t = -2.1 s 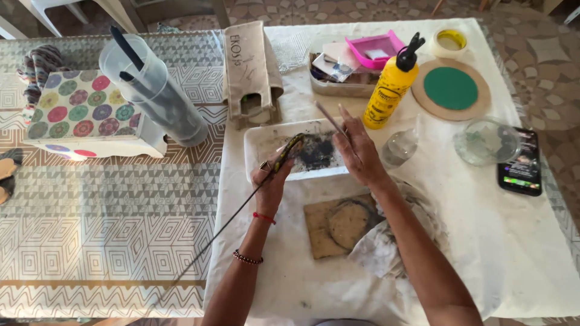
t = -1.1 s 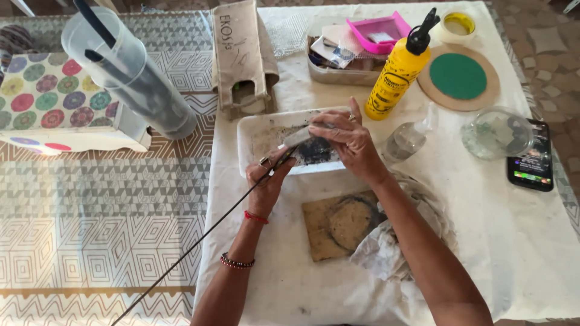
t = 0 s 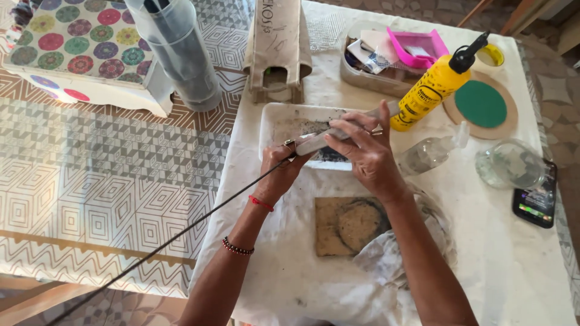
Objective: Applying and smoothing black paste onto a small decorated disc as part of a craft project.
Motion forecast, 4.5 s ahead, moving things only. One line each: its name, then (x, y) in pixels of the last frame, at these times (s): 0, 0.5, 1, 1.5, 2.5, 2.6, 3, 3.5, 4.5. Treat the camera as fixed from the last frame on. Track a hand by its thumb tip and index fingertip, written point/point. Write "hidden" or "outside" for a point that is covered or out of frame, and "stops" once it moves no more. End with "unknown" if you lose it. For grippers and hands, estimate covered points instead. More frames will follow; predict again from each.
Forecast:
round mosaic sun-face disc on a metal rod: (297, 149) (295, 150) (295, 147) (297, 150) (295, 154) (296, 156) (285, 131) (282, 127) (308, 157)
flat grey nail file: (346, 130) (345, 132) (359, 123) (358, 125) (352, 128) (348, 133) (346, 130) (317, 176) (365, 127)
white foam tray with black residue: (317, 137) (317, 137) (317, 137) (317, 137) (317, 137) (317, 137) (317, 137) (324, 141) (322, 168)
left hand: (312, 152)/(310, 146) (313, 150)/(314, 140) (309, 148)/(310, 136) (312, 151)/(311, 144) (313, 152)/(313, 148) (315, 153)/(315, 147) (292, 135)/(290, 128) (288, 130)/(280, 121) (322, 155)/(322, 143)
right hand: (336, 140)/(321, 140) (334, 141)/(320, 143) (350, 129)/(340, 124) (347, 135)/(331, 136) (346, 141)/(331, 142) (344, 143)/(328, 145) (338, 139)/(333, 121) (320, 175)/(321, 172) (351, 134)/(339, 123)

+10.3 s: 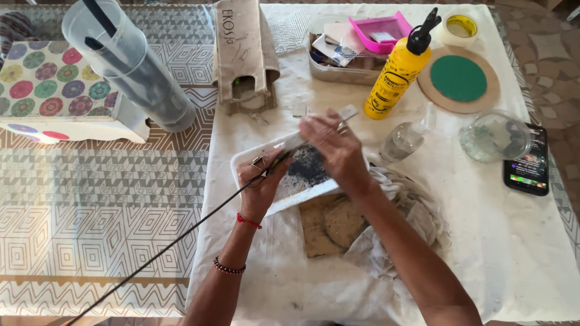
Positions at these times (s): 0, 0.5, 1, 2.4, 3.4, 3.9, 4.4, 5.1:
right hand: (317, 138)/(298, 128) (317, 139)/(298, 132) (318, 137)/(300, 130) (299, 144)/(301, 129) (309, 143)/(299, 134) (302, 144)/(289, 135) (313, 138)/(300, 132) (311, 139)/(300, 136)

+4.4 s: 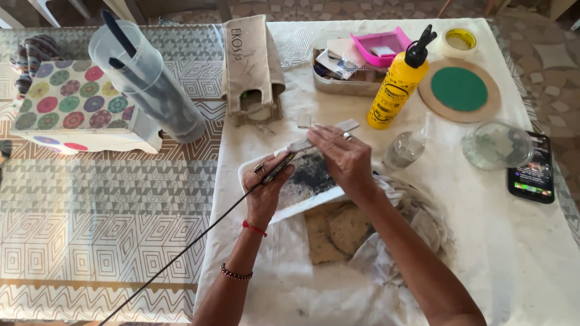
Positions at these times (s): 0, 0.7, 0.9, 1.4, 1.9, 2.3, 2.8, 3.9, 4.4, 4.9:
flat grey nail file: (324, 136) (317, 137) (335, 125) (314, 139) (340, 122) (321, 134) (340, 123) (319, 135) (316, 137) (310, 141)
right hand: (315, 144)/(303, 138) (314, 145)/(303, 142) (332, 131)/(319, 122) (309, 149)/(295, 144) (335, 128)/(321, 121) (314, 141)/(301, 135) (337, 128)/(332, 123) (313, 144)/(300, 136) (311, 146)/(301, 142) (308, 147)/(296, 143)

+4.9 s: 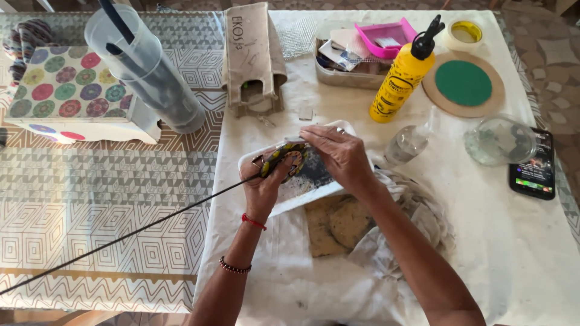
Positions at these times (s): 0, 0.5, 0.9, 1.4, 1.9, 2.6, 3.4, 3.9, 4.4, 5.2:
round mosaic sun-face disc on a metal rod: (283, 161) (286, 163) (284, 162) (277, 160) (276, 162) (275, 161) (277, 163) (267, 158) (264, 158) (278, 163)
flat grey nail file: (313, 136) (310, 139) (320, 138) (306, 144) (304, 145) (308, 146) (305, 146) (306, 158) (313, 162) (313, 147)
left hand: (294, 159)/(290, 153) (300, 158)/(297, 155) (298, 159)/(293, 156) (287, 155)/(282, 154) (287, 152)/(279, 150) (284, 154)/(276, 149) (285, 153)/(277, 149) (272, 147)/(265, 142) (266, 147)/(262, 144) (286, 153)/(279, 149)
right hand: (310, 142)/(299, 138) (309, 143)/(297, 138) (319, 142)/(306, 139) (309, 149)/(296, 140) (304, 152)/(292, 141) (309, 156)/(299, 143) (303, 155)/(294, 139) (294, 162)/(289, 145) (299, 164)/(292, 147) (311, 155)/(299, 146)

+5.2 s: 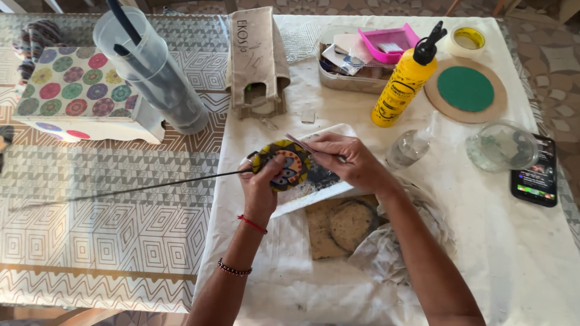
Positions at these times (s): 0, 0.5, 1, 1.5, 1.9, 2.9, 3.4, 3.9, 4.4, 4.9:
round mosaic sun-face disc on a metal rod: (280, 165) (266, 159) (274, 156) (270, 157) (269, 156) (265, 155) (275, 159) (265, 156) (266, 154) (271, 157)
flat grey nail file: (314, 149) (325, 147) (325, 137) (318, 133) (299, 142) (296, 146) (302, 143) (299, 147) (300, 148) (308, 157)
left hand: (288, 155)/(281, 150) (269, 150)/(263, 145) (270, 150)/(269, 142) (278, 158)/(272, 146) (276, 153)/(270, 150) (274, 150)/(267, 148) (285, 153)/(276, 151) (275, 145)/(266, 144) (271, 152)/(264, 150) (282, 152)/(273, 149)
right hand: (313, 157)/(301, 148) (328, 150)/(318, 144) (297, 158)/(302, 135) (322, 145)/(308, 147) (305, 153)/(296, 132) (301, 153)/(291, 144) (306, 149)/(297, 138) (302, 154)/(294, 144) (301, 153)/(294, 142) (301, 151)/(293, 138)

